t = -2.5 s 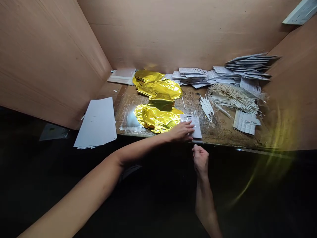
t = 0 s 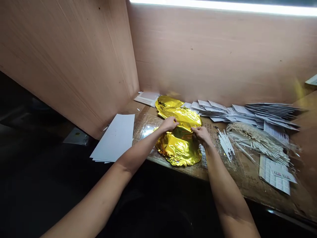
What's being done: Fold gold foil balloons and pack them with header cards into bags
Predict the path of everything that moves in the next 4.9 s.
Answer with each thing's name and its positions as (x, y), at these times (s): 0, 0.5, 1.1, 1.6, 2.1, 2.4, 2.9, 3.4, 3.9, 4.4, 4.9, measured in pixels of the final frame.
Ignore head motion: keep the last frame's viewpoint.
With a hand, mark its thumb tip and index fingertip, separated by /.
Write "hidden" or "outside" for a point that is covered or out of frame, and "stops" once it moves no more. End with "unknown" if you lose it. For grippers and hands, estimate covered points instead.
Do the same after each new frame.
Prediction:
gold foil balloon: (181, 142) (189, 125) (187, 154) (188, 156) (188, 149) (188, 167) (184, 182) (181, 173) (174, 189) (173, 170) (158, 160)
white printed header card: (115, 139) (115, 139) (115, 139) (115, 139) (115, 139) (115, 139) (115, 139) (115, 139) (115, 139) (119, 137) (154, 145)
right hand: (190, 126)/(195, 133) (206, 111)/(207, 115) (192, 179)/(192, 172) (197, 164)/(196, 170) (194, 158)/(201, 164) (188, 169)/(188, 172) (190, 180)/(188, 173) (186, 176)/(184, 166) (178, 184)/(178, 184) (175, 176)/(173, 179) (163, 159)/(164, 163)

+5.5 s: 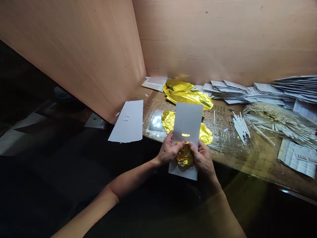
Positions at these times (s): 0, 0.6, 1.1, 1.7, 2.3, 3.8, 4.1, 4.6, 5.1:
white printed header card: (186, 139) (196, 172) (192, 179) (191, 148) (174, 130) (190, 165) (175, 176) (183, 161) (185, 164)
short white straw: (214, 117) (214, 117) (214, 117) (214, 117) (199, 120) hidden hidden hidden hidden
clear plastic bag: hidden hidden hidden hidden hidden (154, 124) (165, 137) (180, 146) (186, 153)
left hand: (183, 140)/(182, 133) (193, 158)/(185, 157) (194, 153)/(190, 160) (193, 134)/(189, 135) (171, 119)/(173, 121) (151, 119)/(145, 118) (169, 127)/(164, 128) (180, 136)/(180, 138) (186, 148)/(184, 146)
right hand: (190, 143)/(189, 141) (190, 156)/(190, 157) (190, 156)/(195, 162) (198, 139)/(195, 142) (199, 123)/(203, 131) (199, 163)/(196, 166) (184, 162)/(181, 167) (192, 156)/(191, 165) (195, 155)/(195, 151)

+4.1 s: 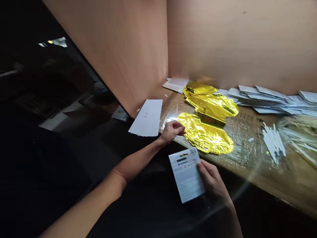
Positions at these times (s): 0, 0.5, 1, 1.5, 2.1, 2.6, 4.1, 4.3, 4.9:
white printed header card: (187, 175) (197, 163) (199, 166) (208, 160) (231, 163) (232, 158) (237, 156) (235, 158) (265, 118)
clear plastic bag: (181, 136) (195, 147) (201, 156) (208, 160) (231, 163) (232, 158) (237, 156) (235, 158) (265, 118)
left hand: (187, 127)/(181, 128) (196, 138)/(196, 140) (202, 151)/(199, 148) (213, 146)/(211, 144) (225, 171)/(234, 163) (228, 171)/(229, 168) (220, 157)/(224, 163) (221, 160)/(221, 163) (216, 158)/(221, 159)
right hand: (198, 164)/(194, 168) (208, 160)/(205, 169) (211, 159)/(211, 156) (210, 171)/(209, 175) (222, 177)/(220, 174) (230, 174)/(224, 178) (259, 216)/(264, 212) (237, 190)/(240, 185) unknown

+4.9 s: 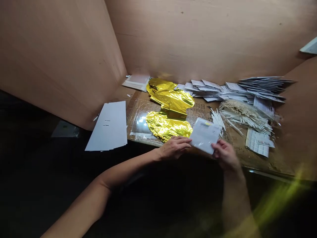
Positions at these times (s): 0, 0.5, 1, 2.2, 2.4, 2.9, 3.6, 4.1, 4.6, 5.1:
white printed header card: (211, 106) (222, 76) stops
clear plastic bag: (211, 106) (222, 76) stops
gold foil balloon: (169, 126) (174, 124) (179, 101) (179, 133) (182, 133) (183, 140) (177, 158) (177, 163) (174, 169) (165, 159)
left hand: (185, 148)/(189, 148) (168, 107)/(168, 106) (170, 102)/(168, 99) (173, 145)/(173, 145) (179, 142)/(179, 136) (177, 140)/(175, 143) (176, 155)/(177, 156) (175, 160)/(175, 152) (171, 163)/(171, 164) (114, 126)/(101, 117)

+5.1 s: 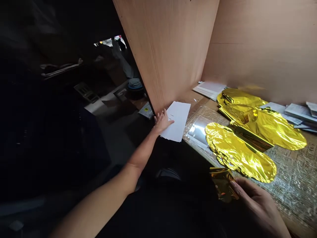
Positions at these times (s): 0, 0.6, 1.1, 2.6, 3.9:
gold foil balloon: (224, 183) (210, 154) hidden hidden hidden
white printed header card: (174, 121) (210, 134) (257, 218) (246, 192) (235, 195)
left hand: (177, 122)/(170, 111) (198, 135)/(199, 130) (235, 180)/(222, 179) (249, 176)/(242, 168) (236, 153)/(230, 157)
right hand: (232, 184)/(228, 182) (220, 157)/(219, 161) (236, 185)/(243, 192) (269, 194)/(249, 186) (245, 191)/(233, 193)

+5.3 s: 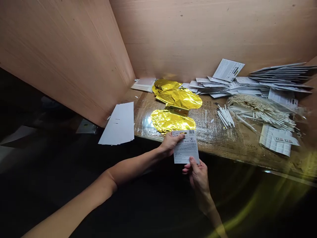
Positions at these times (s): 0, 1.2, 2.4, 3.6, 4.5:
white printed header card: (186, 147) (201, 140) (199, 140) hidden hidden
clear plastic bag: (186, 147) (201, 140) (199, 140) hidden hidden
gold foil balloon: (173, 121) (173, 121) (173, 121) (175, 119) (187, 113)
left hand: (187, 135)/(186, 135) (199, 150)/(198, 145) (190, 148)/(191, 150) (171, 104)/(172, 104) (183, 96)/(181, 89)
right hand: (191, 157)/(190, 161) (203, 153)/(203, 162) (203, 157)/(204, 157) (185, 106)/(190, 112) (199, 98)/(201, 103)

